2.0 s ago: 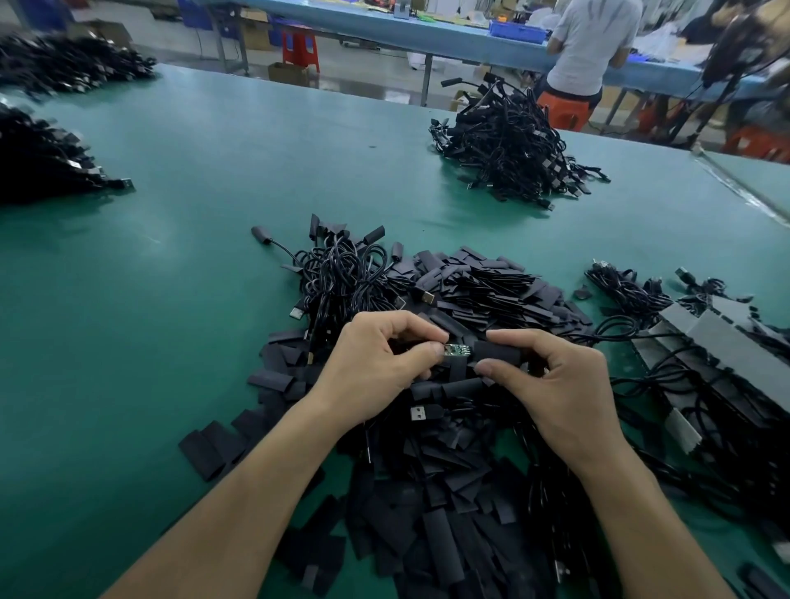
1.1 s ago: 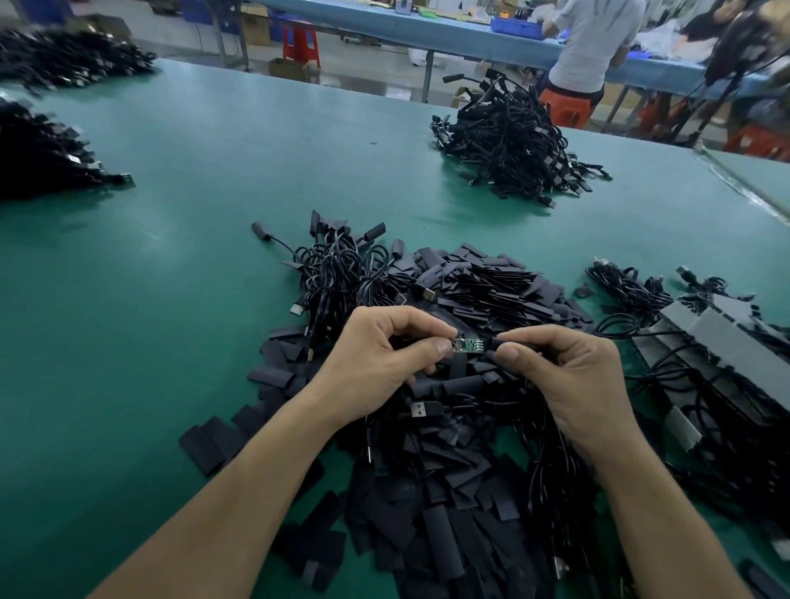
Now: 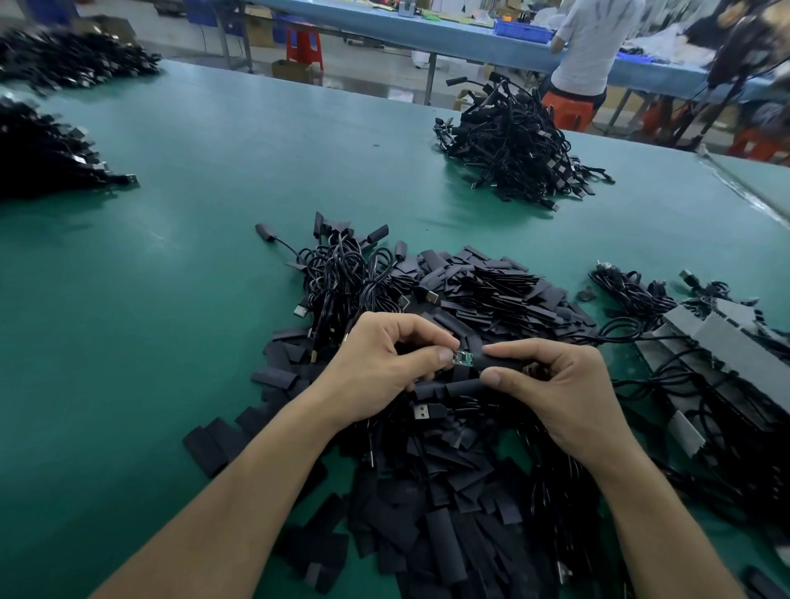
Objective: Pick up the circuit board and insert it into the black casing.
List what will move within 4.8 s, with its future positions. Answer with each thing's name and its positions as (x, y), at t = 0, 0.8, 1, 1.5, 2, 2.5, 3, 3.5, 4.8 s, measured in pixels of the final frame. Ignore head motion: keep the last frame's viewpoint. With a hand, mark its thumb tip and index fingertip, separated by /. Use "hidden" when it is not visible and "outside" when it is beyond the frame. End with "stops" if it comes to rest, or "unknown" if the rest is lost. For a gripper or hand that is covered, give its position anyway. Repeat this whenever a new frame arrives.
black sleeve casing: (496, 362) (489, 364) (487, 362) (488, 362) (481, 363) (481, 366) (479, 366) (477, 361) (482, 361)
left hand: (447, 354)/(456, 350) (454, 356)/(454, 357) (455, 343)/(450, 357) (452, 352)/(455, 361) (447, 357)/(452, 365) (443, 360)/(451, 371) (443, 360)/(449, 366) (441, 356)/(448, 359) (438, 362)/(434, 341)
right hand: (483, 379)/(485, 351) (466, 373)/(465, 349) (463, 368)/(469, 346) (469, 371)/(471, 345) (464, 371)/(466, 347) (459, 376)/(462, 350) (458, 377)/(462, 349) (462, 375)/(464, 342) (466, 374)/(473, 348)

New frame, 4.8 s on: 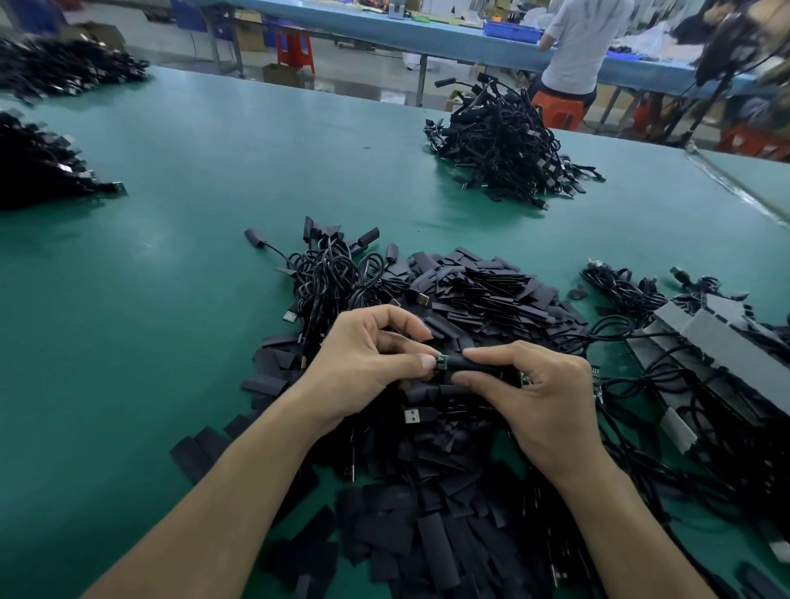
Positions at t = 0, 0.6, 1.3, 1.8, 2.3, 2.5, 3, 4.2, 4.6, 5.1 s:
green circuit board with black USB cable: (441, 362) (439, 367) (432, 354) (446, 340) (343, 261) hidden hidden hidden hidden hidden
black sleeve casing: (473, 363) (466, 370) (449, 346) (510, 315) hidden hidden hidden hidden hidden hidden
circuit board panel with bunch of black cables: (596, 387) (596, 387) (596, 387) (596, 387) (536, 379) (519, 362) (504, 366) (506, 378) (513, 372) (503, 349)
left hand: (429, 365)/(424, 344) (433, 368)/(430, 349) (423, 356)/(421, 334) (451, 355)/(454, 335) (369, 254)/(340, 229) (435, 297)/(422, 260) (508, 364)/(494, 361) (509, 364)/(501, 359) (503, 359)/(502, 358) (494, 348)/(488, 339)
right hand: (456, 377)/(463, 351) (448, 381)/(453, 355) (453, 366)/(464, 329) (530, 316)/(538, 310) (532, 364)/(530, 367) (522, 348)/(519, 349) (500, 353)/(494, 354) (508, 348)/(498, 360) (523, 351)/(518, 350) (513, 324)/(516, 312)

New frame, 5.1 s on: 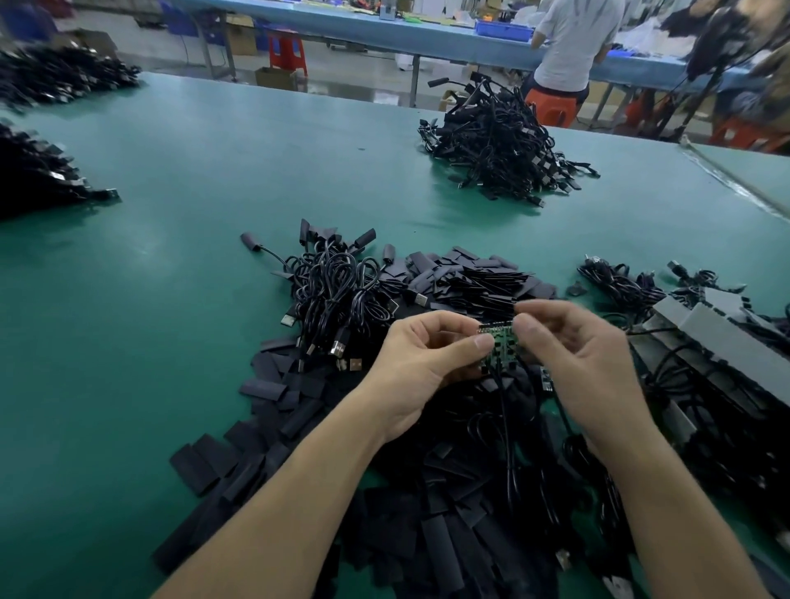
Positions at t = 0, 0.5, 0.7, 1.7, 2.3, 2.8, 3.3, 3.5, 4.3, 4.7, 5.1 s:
green circuit board with black USB cable: hidden (491, 347) (495, 353) (242, 235) (440, 315) (446, 319) (444, 314) (446, 308) (448, 325) (447, 324) (429, 310)
black sleeve casing: hidden hidden hidden hidden hidden (549, 341) (559, 332) (558, 322) (484, 353) (484, 356) (541, 342)
circuit board panel with bunch of black cables: (502, 347) (506, 359) (510, 364) (568, 379) (545, 380) (545, 380) (545, 380) (545, 380) (545, 380) (545, 380) hidden
left hand: (493, 346)/(488, 337) (496, 347)/(493, 350) (495, 349)/(492, 350) (260, 234)/(260, 237) (433, 323)/(437, 319) (432, 323)/(445, 294) (430, 323)/(444, 313) (427, 320)/(449, 307) (459, 334)/(460, 358) (459, 332)/(452, 366) (445, 325)/(433, 352)
right hand: (512, 322)/(514, 310) (499, 333)/(483, 342) (502, 336)/(487, 344) (640, 316)/(631, 319) (516, 362)/(513, 339) (529, 345)/(534, 343) (531, 330)/(531, 322) (540, 308)/(519, 289) (458, 370)/(469, 337) (461, 369)/(467, 346) (511, 333)/(505, 324)

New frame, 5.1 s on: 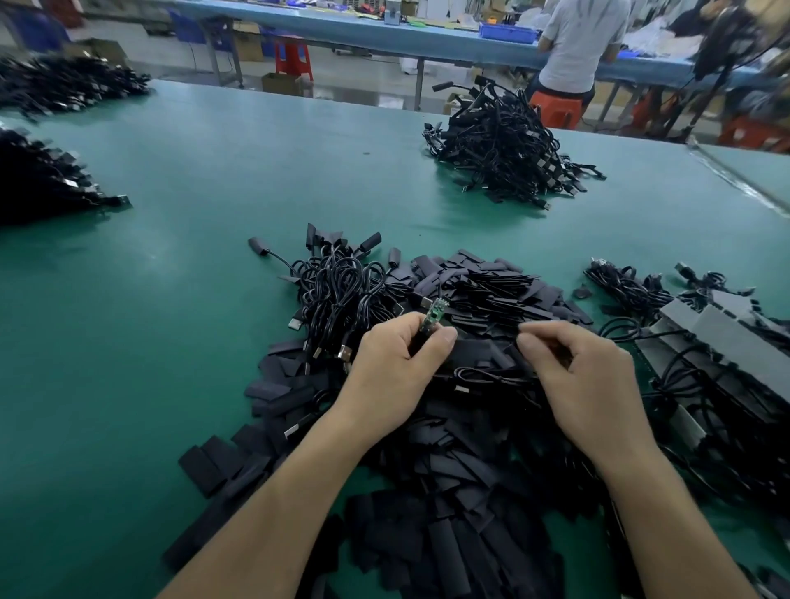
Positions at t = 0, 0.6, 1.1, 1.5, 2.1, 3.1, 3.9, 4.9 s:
green circuit board with black USB cable: (434, 314) (432, 317) (439, 325) (444, 328) (433, 322) (432, 314) (430, 312) (465, 363)
black sleeve casing: (547, 346) (503, 340) (486, 354) (489, 359) (471, 354) (560, 342) (508, 346) (502, 369)
left hand: (451, 329)/(439, 355) (462, 335)/(453, 339) (464, 350)/(459, 344) (461, 352)/(460, 349) (450, 347)/(448, 347) (455, 338)/(451, 330) (435, 323)/(434, 342) (463, 337)/(455, 381)
right hand: (517, 337)/(511, 328) (502, 349)/(499, 328) (469, 367)/(472, 335) (465, 370)/(465, 341) (492, 340)/(488, 325) (531, 333)/(532, 332) (487, 355)/(494, 325) (483, 388)/(481, 352)

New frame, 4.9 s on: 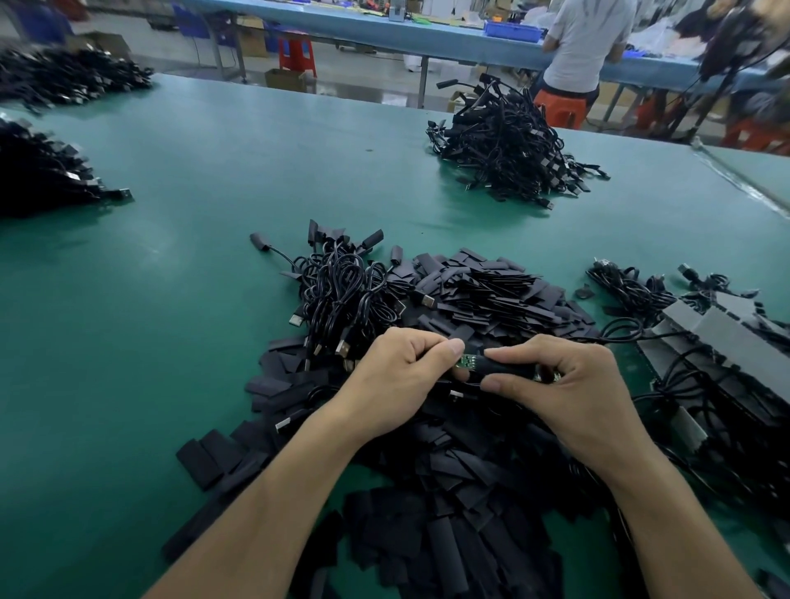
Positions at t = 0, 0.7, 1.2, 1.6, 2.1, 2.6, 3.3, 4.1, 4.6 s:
green circuit board with black USB cable: (467, 362) (463, 359) (457, 358) (455, 362) (448, 351) (449, 348) (447, 346) (469, 321) (343, 223)
black sleeve casing: (504, 368) (493, 364) (485, 361) (484, 366) (471, 342) (473, 339) (468, 337) (515, 311) (359, 198)
circuit board panel with bunch of black cables: hidden hidden hidden hidden hidden hidden hidden (552, 391) (570, 379)
left hand: (464, 335)/(456, 379) (452, 352)/(456, 357) (449, 357)/(459, 366) (449, 357)/(456, 373) (442, 346)/(449, 362) (441, 345)/(446, 360) (437, 343)/(447, 356) (457, 321)/(456, 323) (350, 236)/(350, 243)
right hand: (484, 387)/(483, 350) (476, 374)/(475, 348) (471, 375)/(471, 346) (468, 377)/(470, 348) (477, 349)/(488, 323) (502, 331)/(502, 319) (480, 348)/(487, 315) (538, 311)/(542, 307) (536, 370)/(559, 361)

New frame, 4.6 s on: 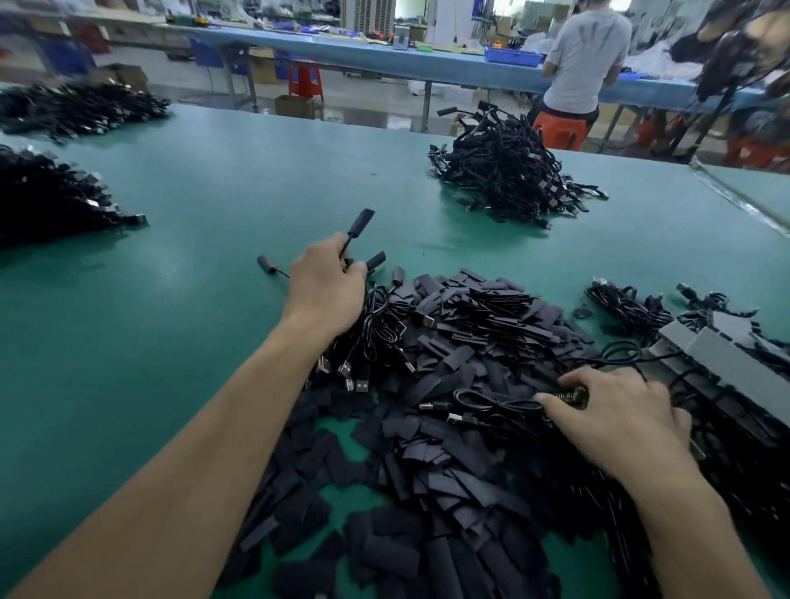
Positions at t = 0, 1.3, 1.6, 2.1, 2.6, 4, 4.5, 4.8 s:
green circuit board with black USB cable: (346, 247) (274, 348) stops
black sleeve casing: (360, 224) (277, 295) stops
circuit board panel with bunch of black cables: (568, 398) (508, 383) (507, 380) (504, 387) (520, 388) (619, 391) stops
green circuit board with black USB cable: hidden hidden hidden hidden (489, 394) (289, 275) (445, 341) (423, 275)
left hand: (352, 259)/(352, 266) (495, 394)/(489, 385) (503, 396)/(484, 392) (500, 406)/(486, 400) (501, 401)/(488, 400) (306, 266)/(298, 275) (450, 322)/(444, 334) (398, 291)/(396, 238)
right hand: (534, 389)/(557, 380) (495, 379)/(500, 375) (496, 379)/(502, 376) (486, 378)/(494, 382) (500, 370)/(502, 376) (472, 383)/(484, 376) (529, 374)/(545, 397) (499, 361)/(507, 414)

